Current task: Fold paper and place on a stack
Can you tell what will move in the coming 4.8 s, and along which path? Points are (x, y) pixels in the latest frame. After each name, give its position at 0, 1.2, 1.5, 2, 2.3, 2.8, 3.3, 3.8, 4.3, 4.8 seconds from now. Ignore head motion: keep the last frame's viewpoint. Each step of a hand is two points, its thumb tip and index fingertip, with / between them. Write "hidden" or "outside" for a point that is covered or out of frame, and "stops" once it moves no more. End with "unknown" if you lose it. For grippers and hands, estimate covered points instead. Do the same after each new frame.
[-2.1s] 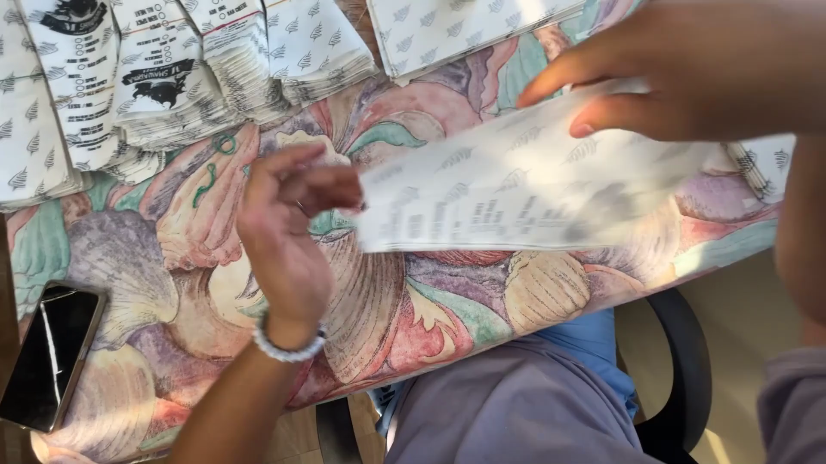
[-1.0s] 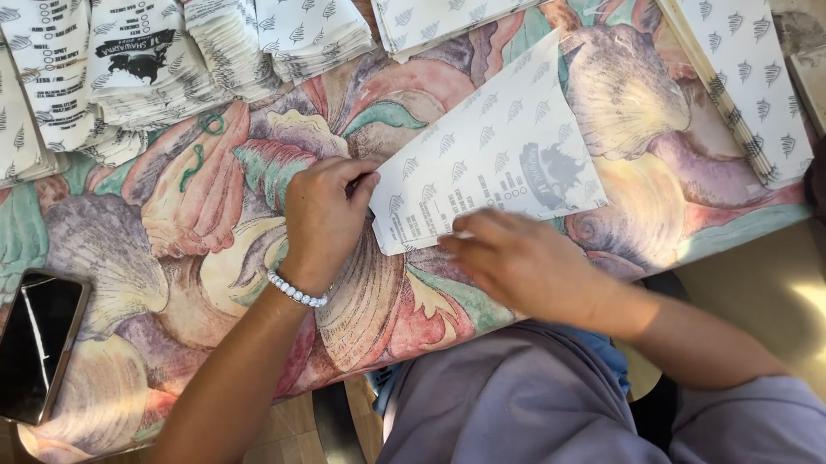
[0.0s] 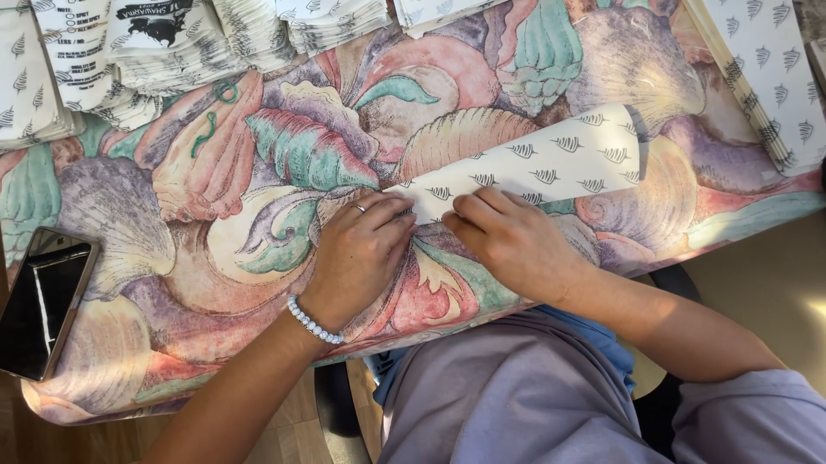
printed white paper wrapper: (529, 168) (515, 169) (512, 172) (515, 179) (508, 179) (505, 175) (507, 177) (504, 178) (507, 172) (501, 178)
left hand: (414, 223)/(416, 219) (406, 238)/(423, 227) (404, 242)/(423, 232) (396, 244)/(436, 221) (414, 250)/(431, 233) (413, 238)/(430, 225) (403, 233)/(421, 224) (402, 239)/(416, 226) (403, 238)/(414, 228) (399, 242)/(410, 233)
right hand: (461, 224)/(456, 223) (546, 205)/(544, 204) (551, 210)/(545, 208) (569, 213)/(549, 206) (520, 224)/(517, 222) (508, 218)/(496, 220) (538, 212)/(528, 211) (535, 207)/(533, 202) (491, 221)/(480, 219) (527, 216)/(519, 211)

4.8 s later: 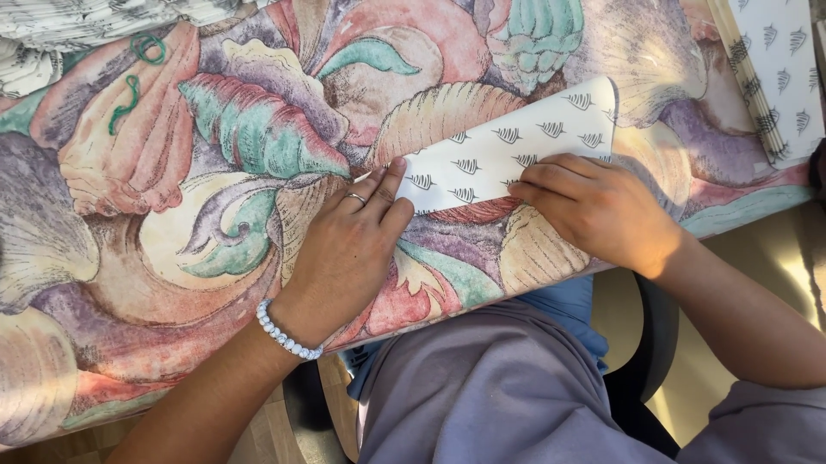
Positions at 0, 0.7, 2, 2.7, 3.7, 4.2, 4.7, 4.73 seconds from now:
printed white paper wrapper: (506, 152) (483, 156) (479, 149) (481, 162) (454, 167) (459, 188) (478, 184) (482, 186)
left hand: (390, 222)/(402, 213) (373, 225)/(393, 212) (387, 215)/(424, 192) (388, 228)/(431, 203) (412, 170)/(399, 140) (412, 186)/(398, 168) (409, 185)/(398, 179) (412, 182)/(399, 176)
right hand: (533, 196)/(521, 189) (559, 115)/(520, 108) (564, 172)/(544, 175) (528, 124)/(528, 143) (475, 132)/(475, 115) (452, 146)/(458, 139) (608, 108)/(601, 85) (617, 112)/(618, 72)

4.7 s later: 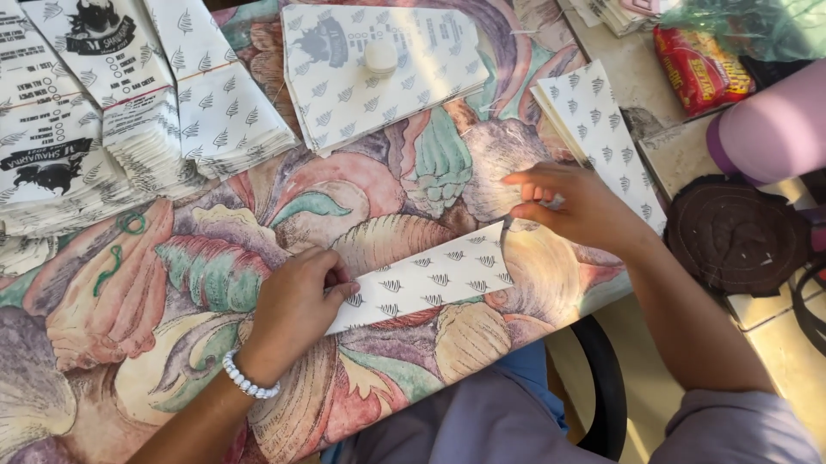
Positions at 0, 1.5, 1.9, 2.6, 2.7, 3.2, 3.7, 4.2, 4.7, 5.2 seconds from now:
printed white paper wrapper: (422, 281) (636, 136) stops
printed white paper wrapper: (381, 73) (386, 37) (383, 43) (391, 28) (392, 31) (392, 39) (391, 41) (383, 82) (329, 93) (324, 136)
small white bottle: (379, 57) (379, 57) hidden hidden hidden hidden hidden (408, 79) (438, 34) (448, 22)
left hand: (358, 289)/(346, 285) (402, 106)/(359, 70) (367, 124)/(355, 104) (380, 109)/(357, 77) (377, 125)/(370, 86) (359, 121)/(371, 117) (388, 122)/(369, 112) (343, 41)/(341, 70) (280, 142)/(276, 178) (252, 164)/(248, 143)
right hand: (516, 214)/(510, 185) (404, 93)/(409, 96) (410, 75)/(404, 65) (394, 74)/(400, 75) (401, 69)/(404, 71) (399, 84)/(405, 77) (393, 93)/(394, 85) (399, 87)/(415, 30) (427, 56)/outside (413, 142)/(427, 49)

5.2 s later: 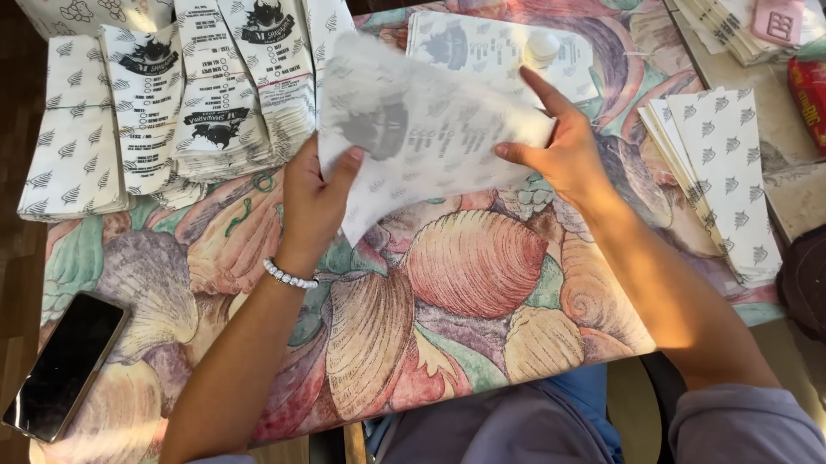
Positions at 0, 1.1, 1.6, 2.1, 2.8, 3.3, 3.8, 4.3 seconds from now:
printed white paper wrapper: (419, 135) (439, 132) (436, 125) (435, 133) (421, 141) (423, 168) (460, 288) (459, 282)
left hand: (358, 151)/(357, 133) (360, 151)/(357, 157) (351, 141)/(357, 126) (351, 145)/(358, 145) (350, 154)/(352, 145) (356, 196)/(361, 184) (415, 225)/(418, 194) (408, 206)/(411, 210)
right hand: (495, 151)/(522, 69) (517, 147)/(551, 89) (516, 145)/(563, 82) (520, 149)/(543, 99) (468, 96)/(472, 69) (463, 107)/(462, 115) (451, 214)/(454, 216) (450, 213)/(454, 209)

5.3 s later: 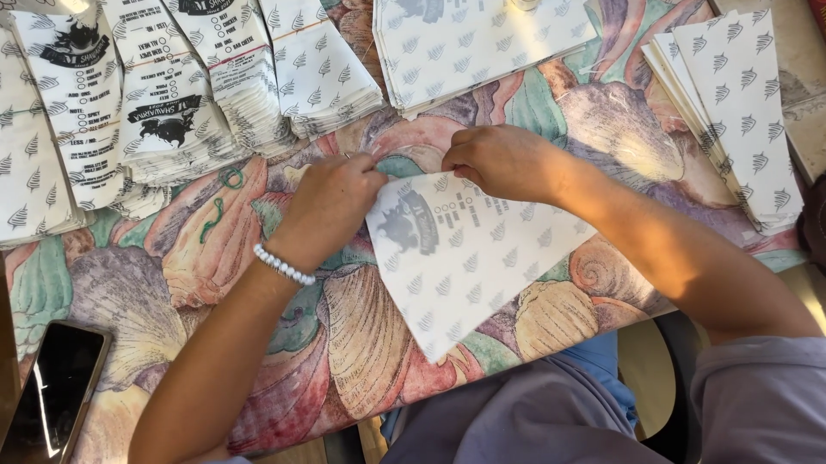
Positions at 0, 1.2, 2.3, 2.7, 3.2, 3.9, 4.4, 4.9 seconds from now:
left hand: (373, 185)/(376, 191) (341, 213)/(340, 218) (399, 236)/(413, 197) (406, 235)/(419, 200) (407, 233)/(432, 197) (412, 236)/(430, 193) (416, 243)/(430, 197) (397, 231)/(424, 204)
right hand: (454, 174)/(457, 174) (476, 194)/(437, 199) (534, 169)/(518, 180) (540, 177)/(516, 179) (536, 193)/(500, 186) (532, 188)/(539, 191) (546, 167)/(546, 166) (545, 197)/(540, 192)

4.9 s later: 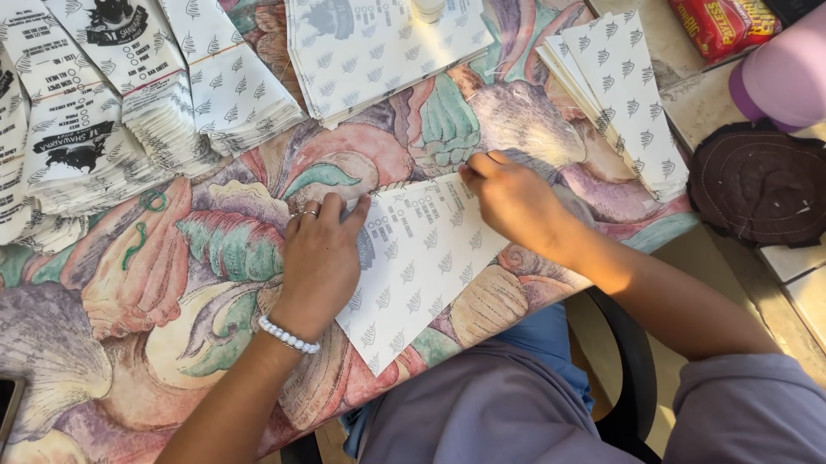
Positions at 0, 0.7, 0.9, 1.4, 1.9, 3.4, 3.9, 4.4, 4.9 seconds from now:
left hand: (340, 235)/(365, 208) (337, 235)/(349, 204) (351, 228)/(358, 201) (359, 229)/(360, 203) (354, 231)/(354, 206) (348, 235)/(349, 204) (349, 233)/(354, 202) (345, 234)/(350, 207) (414, 200)/(406, 173)
right hand: (478, 190)/(474, 186) (465, 192)/(458, 185) (432, 200)/(423, 197) (482, 190)/(480, 185) (406, 207)/(399, 207) (408, 204)/(400, 204) (452, 201)/(447, 204) (459, 193)/(453, 194) (482, 169)/(476, 150)

